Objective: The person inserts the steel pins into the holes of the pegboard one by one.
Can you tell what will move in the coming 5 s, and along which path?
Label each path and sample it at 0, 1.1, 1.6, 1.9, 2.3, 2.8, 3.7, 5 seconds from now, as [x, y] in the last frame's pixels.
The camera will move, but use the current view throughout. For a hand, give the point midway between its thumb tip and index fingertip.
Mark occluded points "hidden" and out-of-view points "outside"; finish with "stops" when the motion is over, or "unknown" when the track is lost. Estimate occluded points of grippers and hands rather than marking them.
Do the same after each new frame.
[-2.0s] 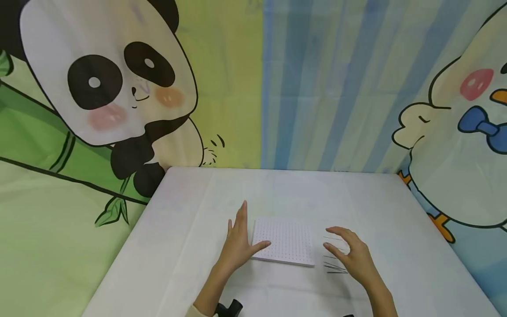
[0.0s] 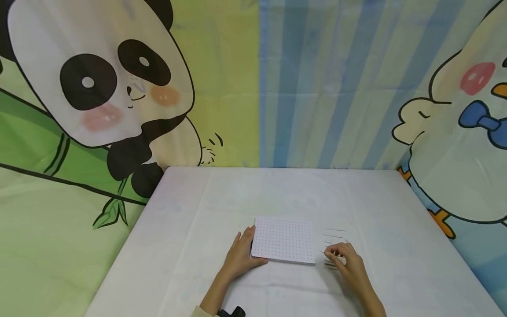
thin steel pin: [327, 254] [261, 244] [260, 247] stops
right hand: [324, 255] [260, 243] [260, 247] [259, 249] [259, 250] [259, 248] [341, 259] [335, 270]

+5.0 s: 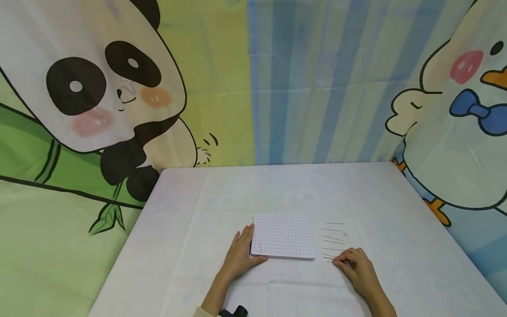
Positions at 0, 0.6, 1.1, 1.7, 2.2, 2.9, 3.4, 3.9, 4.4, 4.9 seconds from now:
thin steel pin: [334, 262] [309, 236] [267, 238] [259, 243] stops
right hand: [333, 264] [307, 238] [268, 236] [261, 242] [259, 245] [259, 246] [258, 245] [262, 247] [303, 251] [331, 260]

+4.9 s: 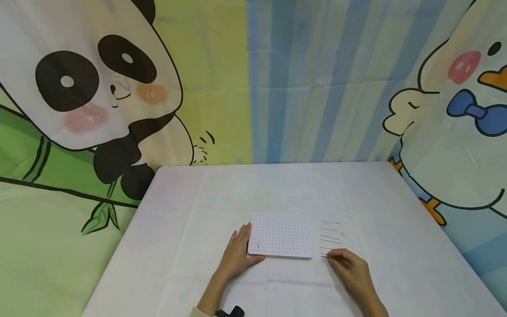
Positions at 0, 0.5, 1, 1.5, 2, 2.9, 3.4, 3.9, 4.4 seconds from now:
thin steel pin: [330, 257] [329, 259] [331, 258] [331, 258] [332, 258] [332, 260] [331, 260] [331, 257] [315, 233]
right hand: [328, 260] [327, 263] [328, 260] [329, 260] [330, 262] [330, 263] [329, 264] [330, 260] [314, 234]

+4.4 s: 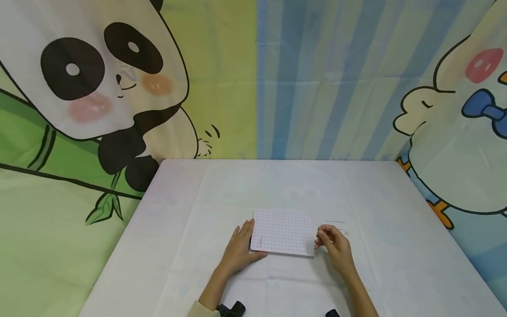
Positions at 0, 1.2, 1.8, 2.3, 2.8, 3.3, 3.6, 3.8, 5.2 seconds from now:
thin steel pin: [318, 232] [260, 236] stops
right hand: [318, 234] [260, 234] [260, 238] [259, 239] [259, 236] [290, 239] [326, 249] [334, 253] [331, 256]

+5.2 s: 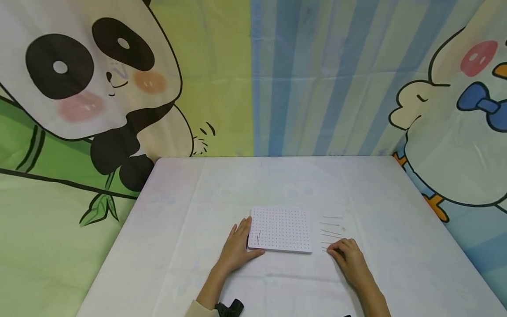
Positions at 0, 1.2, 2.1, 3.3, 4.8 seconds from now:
thin steel pin: [330, 249] [269, 225] [256, 231] stops
right hand: [328, 252] [268, 224] [256, 231] [277, 233] [327, 250]

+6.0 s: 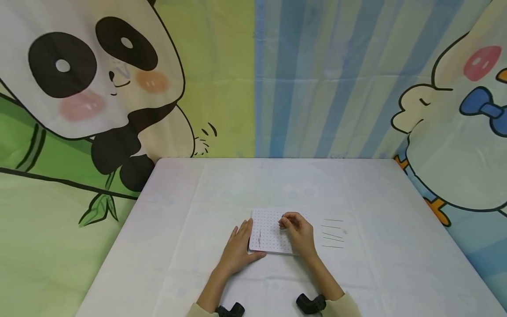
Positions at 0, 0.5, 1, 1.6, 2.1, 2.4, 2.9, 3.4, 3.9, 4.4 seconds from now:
thin steel pin: [281, 221] [260, 228] stops
right hand: [281, 220] [261, 224] [259, 226] [258, 229] [258, 230] [269, 231] [320, 234] [329, 245] [328, 249] [330, 241]

